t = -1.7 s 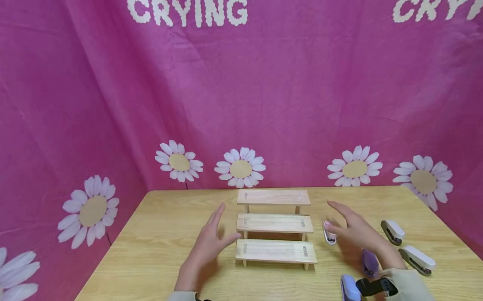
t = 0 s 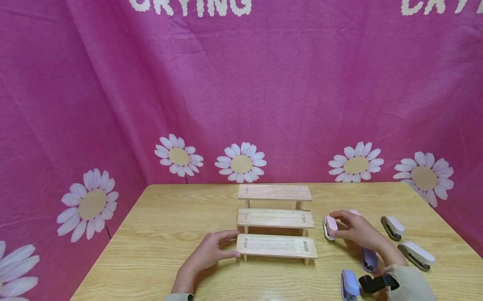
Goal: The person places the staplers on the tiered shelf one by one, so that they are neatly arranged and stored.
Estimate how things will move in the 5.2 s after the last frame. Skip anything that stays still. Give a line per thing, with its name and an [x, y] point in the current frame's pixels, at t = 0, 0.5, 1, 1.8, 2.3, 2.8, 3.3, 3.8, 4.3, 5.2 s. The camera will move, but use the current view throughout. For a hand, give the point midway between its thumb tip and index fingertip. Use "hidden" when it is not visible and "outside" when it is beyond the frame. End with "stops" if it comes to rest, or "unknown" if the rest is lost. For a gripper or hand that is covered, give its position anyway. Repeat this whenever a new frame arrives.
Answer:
small pink stapler: [330, 227] [331, 219] [331, 205] [320, 192] [307, 188] [294, 188] [280, 187] [267, 187] [261, 188] [259, 188]
right hand: [327, 221] [329, 212] [329, 201] [319, 189] [308, 185] [294, 185] [281, 185] [269, 184] [261, 184] [259, 184]

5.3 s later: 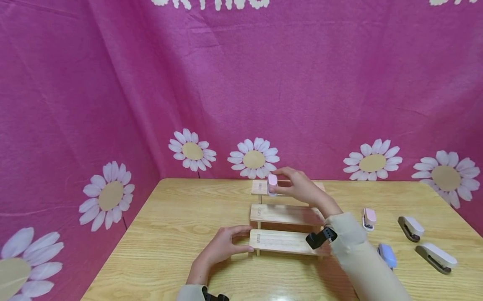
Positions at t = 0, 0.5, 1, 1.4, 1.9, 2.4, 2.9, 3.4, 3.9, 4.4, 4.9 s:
small purple stapler: [387, 255] [387, 255] [387, 255] [387, 255] [387, 255] [385, 258] [385, 257] [379, 243] [363, 219] [337, 196] [313, 188]
right hand: [273, 180] [296, 181] [335, 196] [358, 217] [377, 234] [384, 245] [382, 246] [377, 234] [360, 212] [337, 191] [314, 183]

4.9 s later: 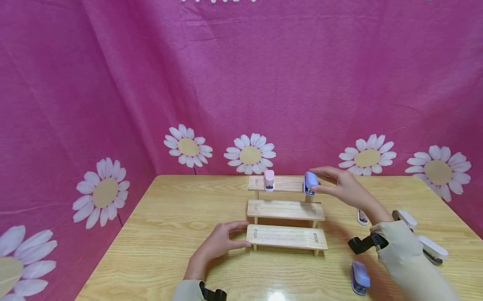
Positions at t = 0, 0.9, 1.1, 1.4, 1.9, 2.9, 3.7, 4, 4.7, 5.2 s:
small purple stapler: [310, 183] [290, 181] stops
right hand: [311, 178] [290, 177] [288, 177] [286, 177] [286, 177] [308, 178] [348, 230] [355, 244] [355, 266] [355, 264]

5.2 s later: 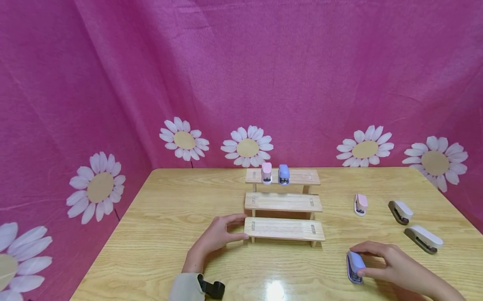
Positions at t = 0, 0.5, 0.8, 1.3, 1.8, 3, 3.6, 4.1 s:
small purple stapler: [355, 267] [355, 248] [352, 234] [343, 209] [323, 186] [304, 173] stops
right hand: [351, 254] [352, 238] [350, 225] [341, 202] [324, 181] [304, 168] [300, 166] [301, 165]

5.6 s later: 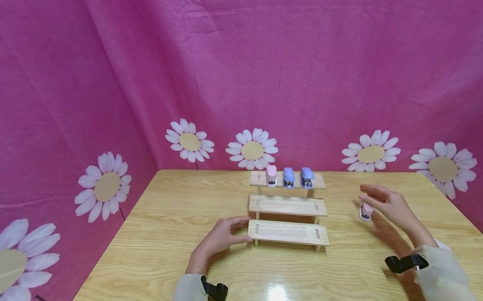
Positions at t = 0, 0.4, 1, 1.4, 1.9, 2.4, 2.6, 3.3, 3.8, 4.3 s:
small pink stapler: [366, 211] [366, 211] [366, 209] [366, 209] [363, 206] [353, 202] [346, 201] [312, 203] [287, 205] [274, 202]
right hand: [359, 190] [362, 196] [363, 201] [363, 202] [361, 200] [351, 196] [345, 196] [310, 197] [288, 200] [276, 197]

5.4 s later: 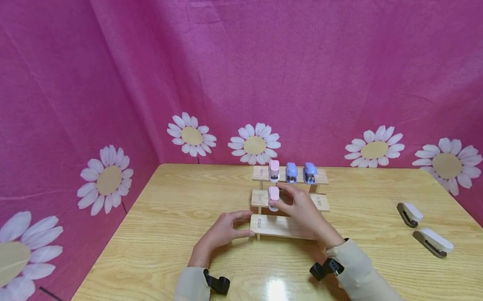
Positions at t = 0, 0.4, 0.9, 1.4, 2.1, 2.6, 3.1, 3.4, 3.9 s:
right hand: [274, 190] [275, 191] [292, 198] [346, 201] [418, 217] [426, 230] [423, 236] [424, 233] [419, 234]

